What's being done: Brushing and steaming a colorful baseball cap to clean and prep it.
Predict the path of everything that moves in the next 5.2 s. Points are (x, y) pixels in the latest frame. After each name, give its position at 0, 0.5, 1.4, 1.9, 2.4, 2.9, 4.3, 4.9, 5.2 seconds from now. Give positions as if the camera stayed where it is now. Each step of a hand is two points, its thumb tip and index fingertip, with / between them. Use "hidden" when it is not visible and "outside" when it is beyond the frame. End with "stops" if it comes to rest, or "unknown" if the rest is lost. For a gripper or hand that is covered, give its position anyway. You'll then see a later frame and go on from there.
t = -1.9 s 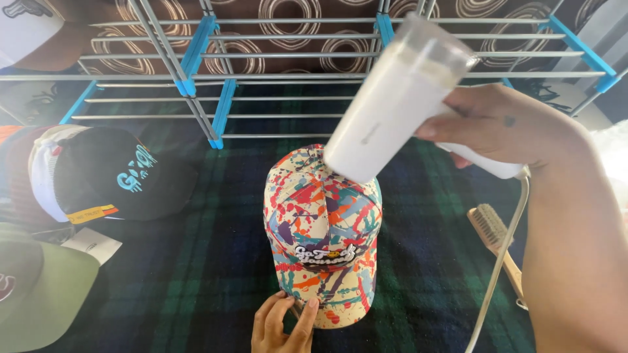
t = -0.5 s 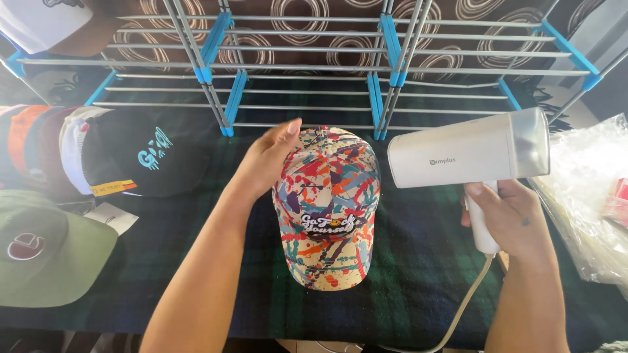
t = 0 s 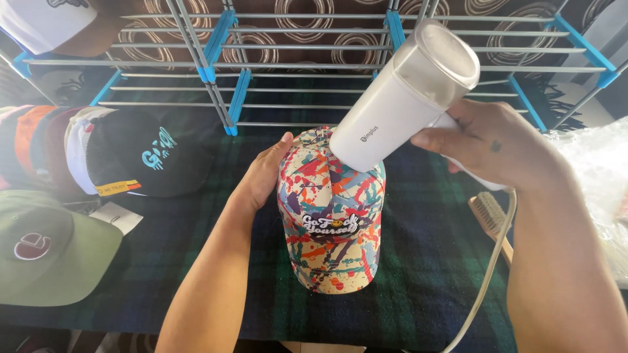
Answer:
white handheld garment steamer: (407, 100) (450, 144) (455, 179) (434, 157) (451, 208) (442, 172) (430, 162) (470, 170) (449, 142)
left hand: (290, 133)/(311, 148) (290, 133)/(309, 140) (291, 273)/(275, 248) (314, 285)/(293, 260) stops
right hand: (421, 134)/(418, 127) (456, 177)/(455, 193) (454, 205)/(445, 226) (441, 170)/(433, 188) (455, 232)/(440, 242) (445, 188)/(432, 215) (435, 175)/(426, 195) (478, 197)/(463, 206) (455, 166)/(452, 193)

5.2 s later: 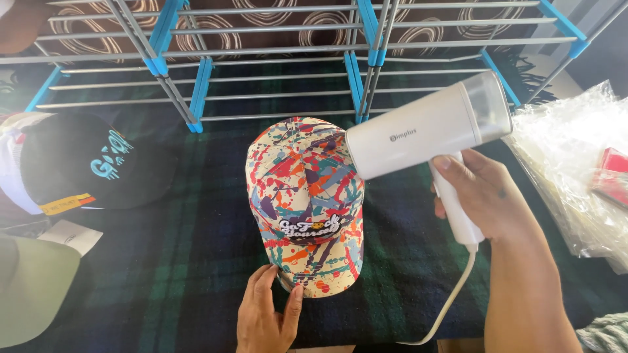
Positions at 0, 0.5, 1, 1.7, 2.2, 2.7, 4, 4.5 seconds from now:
white handheld garment steamer: (429, 127) (405, 131) (440, 148) (421, 165) (406, 90) (377, 66) (419, 123) (451, 109)
right hand: (437, 154)/(435, 181) (417, 141)/(411, 162) (448, 166)/(435, 181) (432, 180)/(426, 194) (418, 125)/(445, 150) (394, 75)/(399, 90) (432, 141)/(421, 164) (461, 141)/(469, 162)

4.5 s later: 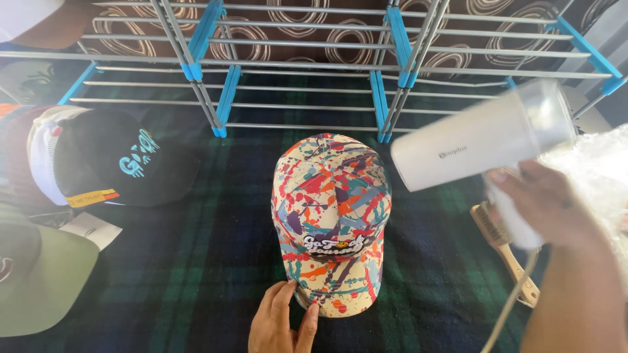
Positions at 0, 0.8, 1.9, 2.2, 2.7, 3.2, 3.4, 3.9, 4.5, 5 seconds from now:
white handheld garment steamer: (481, 137) (381, 77) (449, 171) (472, 153) (446, 161) (459, 261) (463, 270) (436, 176) (452, 279) (440, 184)
left hand: (315, 307)/(292, 281) (314, 306)/(291, 281) (309, 308)/(290, 271) (310, 309)/(291, 271) (310, 309)/(291, 272) (310, 310)/(292, 273) (311, 309)/(293, 271) (309, 309)/(290, 272) (287, 278)/(286, 263) (287, 275)/(288, 259)
right hand: (490, 171)/(496, 192) (397, 87)/(392, 95) (460, 187)/(450, 201) (483, 206)/(492, 258) (453, 215)/(470, 243) (446, 297)/(439, 320) (453, 312)/(451, 331) (418, 233)/(439, 216) (439, 322)/(452, 299) (427, 240)/(439, 222)

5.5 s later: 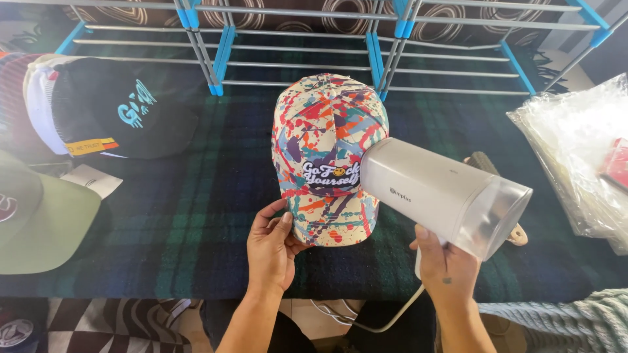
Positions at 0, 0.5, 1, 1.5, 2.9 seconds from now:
white handheld garment steamer: (444, 196) (459, 196) (445, 210) (373, 46) (258, 232)
right hand: (420, 226)/(440, 198) (441, 224)/(424, 242) (439, 241)/(425, 270) (374, 103)/(417, 94) (297, 258)/(290, 204)

